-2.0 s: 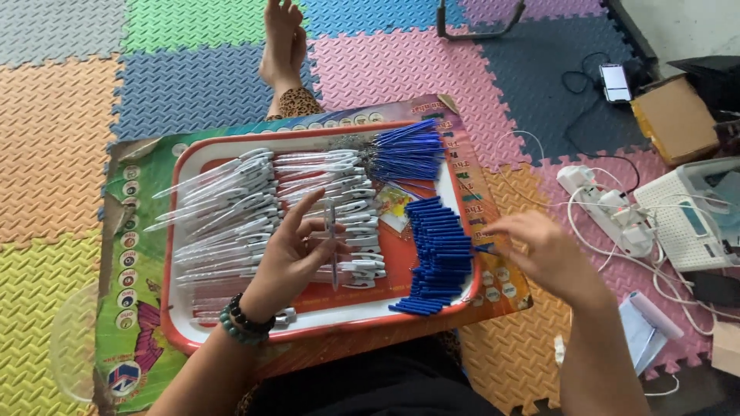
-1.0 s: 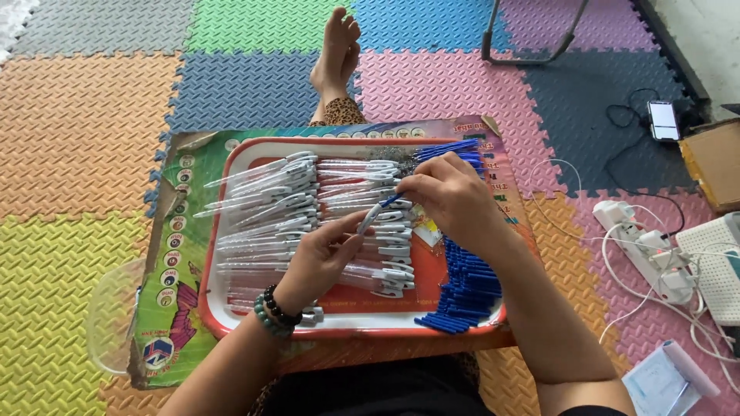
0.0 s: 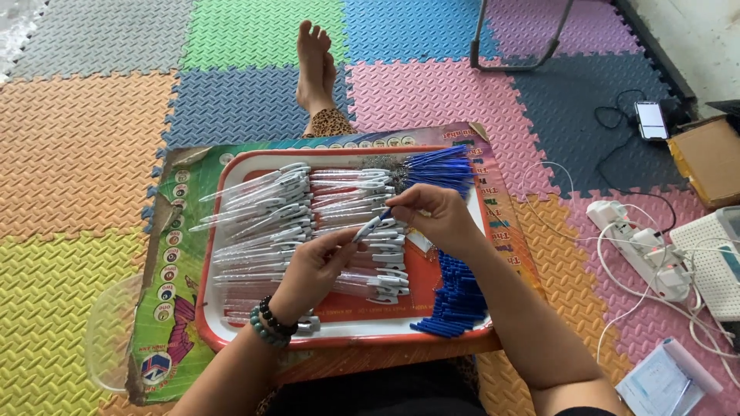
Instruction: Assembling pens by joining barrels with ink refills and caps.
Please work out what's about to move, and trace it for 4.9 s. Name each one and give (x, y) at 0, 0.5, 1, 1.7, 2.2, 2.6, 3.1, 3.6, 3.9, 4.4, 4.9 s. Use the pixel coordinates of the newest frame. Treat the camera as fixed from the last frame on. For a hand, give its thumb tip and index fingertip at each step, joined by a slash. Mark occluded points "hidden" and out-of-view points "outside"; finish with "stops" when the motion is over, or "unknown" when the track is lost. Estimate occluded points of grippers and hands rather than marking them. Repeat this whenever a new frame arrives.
clear pen barrel with white clip: (364, 231) (363, 232) (365, 234) (367, 235) (369, 237) (372, 238) (72, 260) hidden hidden hidden hidden
clear pen barrel with white clip: hidden hidden hidden hidden hidden hidden hidden hidden hidden (270, 209) (360, 222)
left hand: (355, 248)/(366, 231) (354, 247)/(363, 231) (354, 247)/(365, 235) (356, 253)/(365, 238) (360, 255)/(368, 240) (361, 251)/(368, 239) (85, 274)/(71, 263) (113, 313)/(103, 305) (160, 229)/(151, 209) (271, 217)/(277, 202) (362, 234)/(365, 218)
right hand: (392, 213)/(388, 204) (384, 217)/(380, 216) (387, 218)/(382, 219) (386, 217)/(382, 222) (386, 214)/(394, 233) (386, 209)/(398, 235) (435, 209)/(433, 208) (430, 217)/(432, 212) (435, 210)/(438, 207) (428, 214)/(434, 211) (406, 197)/(406, 187)

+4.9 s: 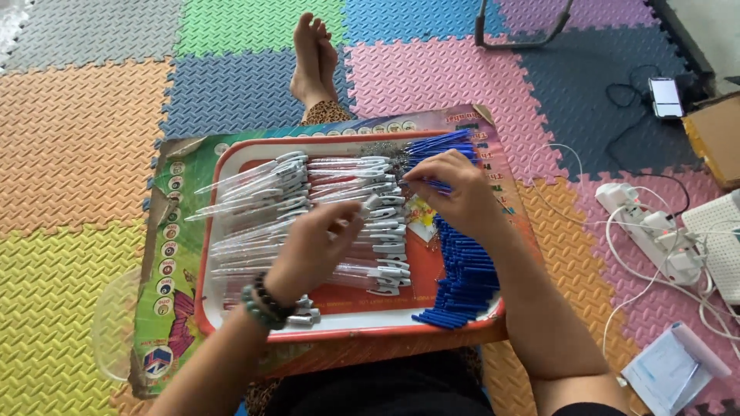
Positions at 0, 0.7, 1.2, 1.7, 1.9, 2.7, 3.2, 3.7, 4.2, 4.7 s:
clear pen barrel with white clip: (360, 213) (375, 226) (363, 224) (363, 226) (363, 226) (368, 230) (376, 235) (371, 228) stops
thin blue ink refill: hidden hidden (442, 193) (430, 194) (429, 194) (394, 206) (391, 218) hidden hidden hidden
pile of blue pen caps: (465, 272) (465, 272) (465, 272) (465, 272) (465, 272) (465, 272) (465, 272) (458, 267) (457, 259) (452, 247)
left hand: (362, 225)/(365, 208) (373, 234)/(380, 218) (365, 236)/(370, 216) (362, 235)/(368, 216) (361, 237)/(368, 217) (367, 237)/(374, 220) (374, 246)/(383, 226) (370, 243)/(378, 221) stops
right hand: (407, 187)/(407, 176) (404, 195)/(397, 187) (453, 191)/(455, 188) (446, 201)/(451, 196) (449, 198)/(453, 196) (415, 187)/(407, 188) (405, 206)/(391, 206) (439, 348)/(454, 254) (441, 332)/(449, 246) (429, 292)/(423, 238)

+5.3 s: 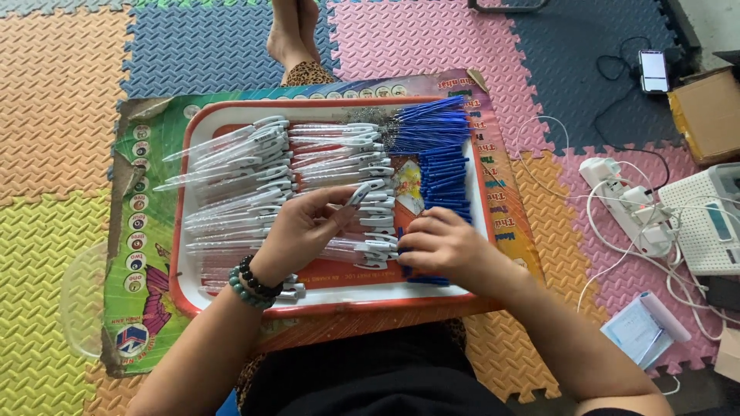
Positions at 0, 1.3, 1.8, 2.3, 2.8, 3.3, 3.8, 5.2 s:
left hand: (354, 213)/(362, 190) (353, 211)/(356, 183) (355, 213)/(360, 189) (352, 211)/(357, 188) (354, 212)/(359, 189) (349, 208)/(357, 186) (343, 209)/(352, 197) (128, 206)/(120, 185)
right hand: (399, 267)/(400, 260) (375, 183)/(366, 173) (394, 158)/(390, 152) (390, 160)/(387, 155) (382, 169)/(381, 159) (381, 168)/(377, 166) (385, 166)/(382, 168) (429, 149)/(430, 145)

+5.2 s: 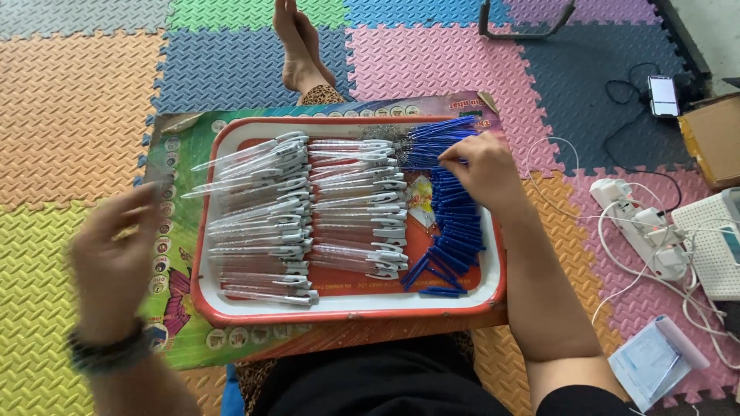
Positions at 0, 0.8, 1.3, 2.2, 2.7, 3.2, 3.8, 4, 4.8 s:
clear pen barrel with white clip: hidden hidden (243, 175) (367, 184) (359, 184) (373, 200) (377, 201) (374, 200) (365, 187)
left hand: (162, 209)/(156, 189) (72, 243)/(57, 230) (232, 193)/(233, 179) (358, 211)/(363, 192) (352, 210)/(355, 193) (360, 219)/(368, 200) (361, 223)/(370, 204) (360, 220)/(370, 201) (353, 213)/(360, 195)
right hand: (441, 164)/(442, 161) (418, 188)/(419, 183) (426, 185)/(417, 176) (417, 202)/(418, 193) (413, 190)/(410, 185) (417, 167)/(421, 154) (402, 188)/(405, 177) (413, 177)/(408, 167) (464, 166)/(466, 163)

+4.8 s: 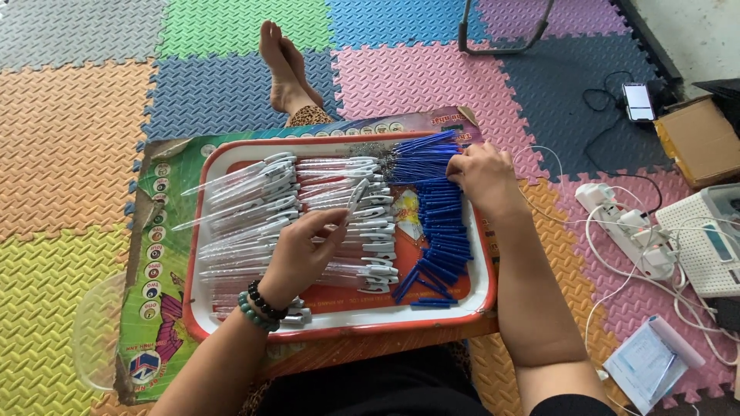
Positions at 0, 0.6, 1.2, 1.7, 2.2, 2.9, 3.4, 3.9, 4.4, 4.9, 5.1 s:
clear pen barrel with white clip: (353, 203) (353, 208) (362, 216) (350, 211) (342, 213) (356, 214) (356, 213) (357, 213) (360, 216) stops
thin blue ink refill: (430, 169) (411, 171) (392, 192) hidden hidden hidden hidden hidden hidden hidden hidden
short blue pen cap: hidden hidden hidden hidden (458, 178) (393, 185) (395, 185) (395, 187) (397, 191) (391, 194) (389, 198)
right hand: (450, 178)/(451, 175) (438, 156)/(438, 153) (409, 182)/(403, 178) (446, 194)/(448, 190) (455, 186)/(456, 179) (407, 178)/(404, 176) (411, 177)/(408, 176) (411, 179)/(408, 177) (409, 186)/(407, 176) (397, 193)/(392, 186) (394, 198)/(391, 193)

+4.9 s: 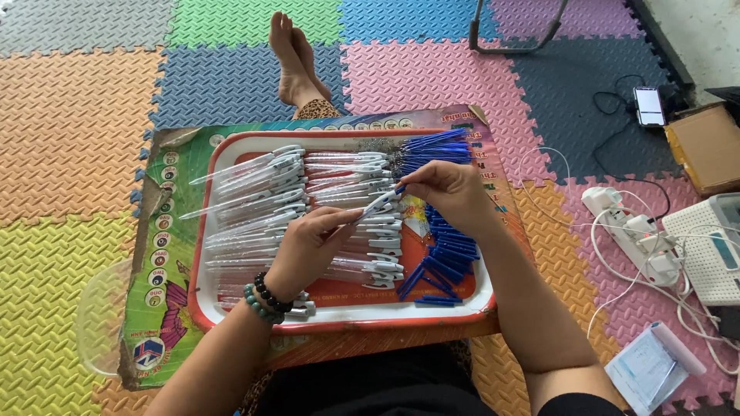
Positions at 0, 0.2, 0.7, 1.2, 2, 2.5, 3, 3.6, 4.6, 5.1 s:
clear pen barrel with white clip: (369, 210) (371, 210) (373, 212) (355, 202) hidden hidden hidden hidden hidden hidden
clear pen barrel with white clip: hidden hidden hidden hidden (242, 200) (244, 199) (365, 211) (383, 214) (359, 209) (361, 210)
thin blue ink refill: hidden hidden hidden hidden hidden hidden hidden hidden (430, 162) (405, 178)
left hand: (351, 224)/(362, 209) (352, 225)/(363, 210) (356, 229)/(366, 216) (339, 223)/(349, 207) (109, 291)/(95, 278) (225, 208)/(236, 197) (348, 234)/(366, 206) (365, 235)/(384, 211) (345, 232)/(356, 208) (347, 232)/(360, 211)
right hand: (407, 188)/(402, 182) (404, 194)/(400, 188) (400, 197)/(399, 192) (402, 191)/(401, 186) (414, 210)/(414, 208) (411, 200)/(405, 193) (417, 177)/(422, 161) (402, 194)/(401, 186) (447, 159)/(449, 155) (425, 169)/(423, 166)

